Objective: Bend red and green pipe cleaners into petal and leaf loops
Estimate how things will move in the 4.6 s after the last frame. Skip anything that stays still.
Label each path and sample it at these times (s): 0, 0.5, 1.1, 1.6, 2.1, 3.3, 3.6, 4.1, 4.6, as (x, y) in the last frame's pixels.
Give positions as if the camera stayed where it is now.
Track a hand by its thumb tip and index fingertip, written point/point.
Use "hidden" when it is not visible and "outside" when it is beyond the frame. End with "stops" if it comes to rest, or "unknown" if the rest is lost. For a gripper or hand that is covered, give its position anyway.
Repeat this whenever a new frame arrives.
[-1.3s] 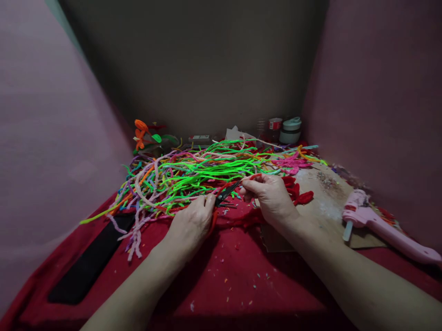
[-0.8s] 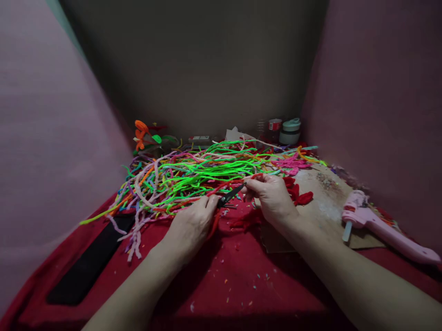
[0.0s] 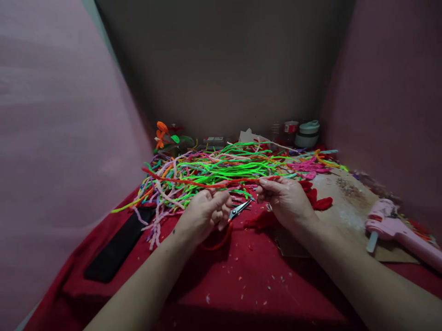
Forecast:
red pipe cleaner: (229, 184) (223, 185) (230, 185) (236, 193) (236, 200) (234, 198) (233, 198) (232, 202) (234, 202)
left hand: (228, 192)/(229, 188) (216, 183)/(222, 186) (222, 186)/(226, 186) (228, 189)/(229, 192) (233, 194)/(237, 194) (238, 196)/(240, 203) (239, 197)/(239, 204) (236, 195)/(227, 209) (235, 196)/(231, 203)
right hand: (261, 181)/(261, 183) (268, 177)/(267, 176) (255, 183)/(249, 179) (253, 186)/(249, 187) (239, 207)/(237, 222) (238, 209)/(238, 216) (237, 211)/(242, 211) (234, 219)/(239, 218) (235, 212)/(240, 225)

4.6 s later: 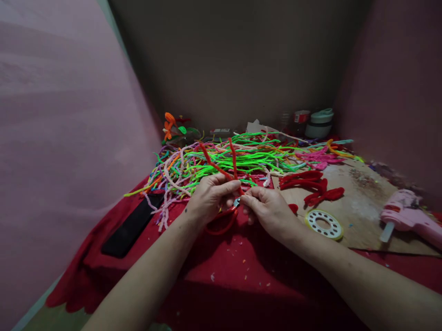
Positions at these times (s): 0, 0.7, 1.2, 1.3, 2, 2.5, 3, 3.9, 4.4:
red pipe cleaner: (238, 188) (237, 189) (239, 185) (240, 185) (241, 186) (242, 186) (244, 198) (243, 188) (244, 190)
left hand: (240, 181)/(236, 188) (242, 185)/(237, 185) (245, 188)/(238, 186) (246, 187)/(241, 189) (246, 189)/(245, 191) (247, 187)/(246, 191) (238, 193)/(247, 189) (242, 194)/(243, 186) (245, 194)/(239, 201)
right hand: (240, 197)/(245, 210) (242, 192)/(240, 199) (241, 195)/(246, 201) (242, 195)/(246, 201) (243, 196)/(244, 200) (245, 194)/(246, 198) (246, 198)/(250, 202) (248, 192)/(247, 199) (251, 199)/(245, 204)

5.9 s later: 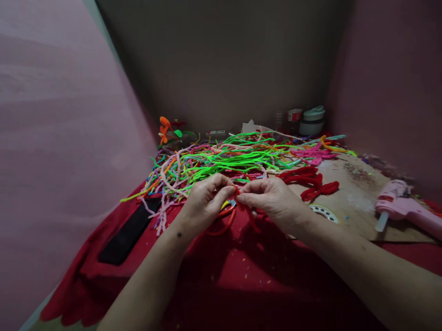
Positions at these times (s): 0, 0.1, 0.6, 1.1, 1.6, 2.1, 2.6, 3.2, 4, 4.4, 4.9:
red pipe cleaner: (237, 192) (237, 192) (237, 192) (238, 196) (247, 178) (249, 177) (244, 178) (249, 186) (248, 186) (248, 186) (246, 183)
left hand: (235, 189)/(234, 194) (238, 190)/(235, 193) (238, 194)/(237, 194) (239, 201)/(242, 198) (238, 196)/(240, 201) (240, 204)/(235, 206) (244, 191)/(236, 192) (243, 196)/(244, 197) (254, 201)/(248, 205) (250, 195)/(243, 199) (253, 201)/(246, 187)
right hand: (238, 198)/(243, 208) (238, 197)/(243, 207) (238, 198)/(241, 205) (239, 208)/(245, 210) (245, 185)/(251, 188) (249, 184)/(254, 185) (247, 189)/(257, 192) (249, 194)/(257, 195) (248, 194)/(259, 195) (246, 193)/(257, 197) (245, 188)/(253, 195)

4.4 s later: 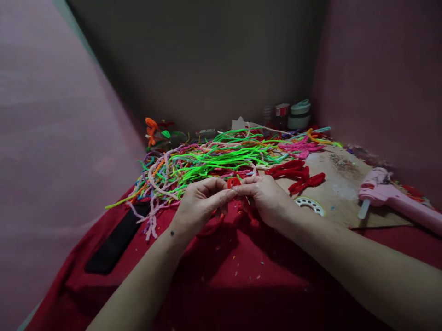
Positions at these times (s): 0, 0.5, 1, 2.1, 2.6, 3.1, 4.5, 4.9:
red pipe cleaner: (233, 184) (231, 181) (236, 179) (230, 177) (226, 174) (230, 175) (229, 173) (237, 179)
left hand: (235, 193)/(229, 197) (238, 199)/(231, 186) (234, 199)/(233, 179) (227, 186)/(225, 194) (222, 184)/(220, 190) (228, 191)/(231, 189) (228, 188)/(230, 181) (234, 194)/(232, 197)
right hand: (232, 192)/(243, 195) (230, 186)/(238, 193) (234, 182)/(237, 183) (231, 188)/(233, 193) (228, 185)/(231, 186) (233, 181)/(232, 183) (232, 180)/(236, 198) (230, 179)/(231, 187)

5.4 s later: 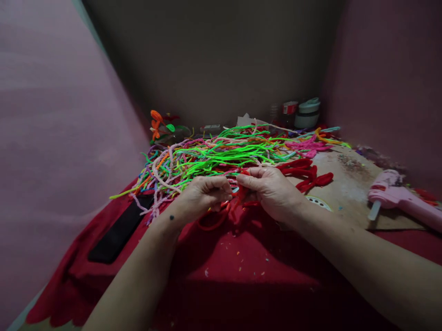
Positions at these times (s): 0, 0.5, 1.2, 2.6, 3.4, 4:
red pipe cleaner: (242, 179) (238, 180) (232, 185) (231, 183) (236, 175) (232, 177)
left hand: (232, 197)/(228, 202) (227, 198)/(224, 203) (230, 207)/(234, 205) (233, 185)/(232, 188) (237, 171)/(230, 178) (234, 175)/(230, 180)
right hand: (237, 176)/(238, 185) (234, 189)/(237, 181) (232, 198)/(233, 183) (238, 188)/(236, 194) (232, 180)/(237, 183) (229, 184)/(233, 188)

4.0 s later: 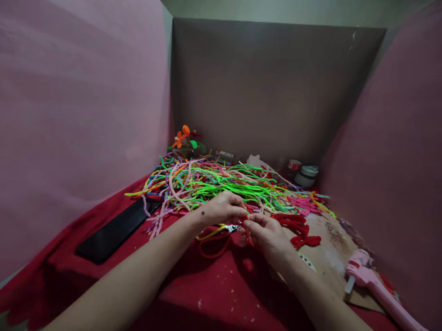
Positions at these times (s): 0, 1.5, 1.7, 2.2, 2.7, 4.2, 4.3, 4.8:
red pipe cleaner: (247, 215) (247, 216) (249, 217) (250, 217) (250, 222) (260, 210) (264, 209) (268, 212)
left hand: (251, 215)/(245, 217) (246, 223)/(248, 221) (249, 224)/(249, 220) (252, 221)/(252, 218) (254, 218)/(249, 220) (251, 214)/(248, 221) (246, 202)/(243, 209) (265, 223)/(258, 227)
right hand: (244, 222)/(245, 225) (245, 224)/(249, 229) (246, 224)/(249, 230) (247, 229)/(253, 231) (243, 230)/(252, 237) (257, 216)/(259, 218) (261, 213)/(263, 214) (263, 212)/(263, 215)

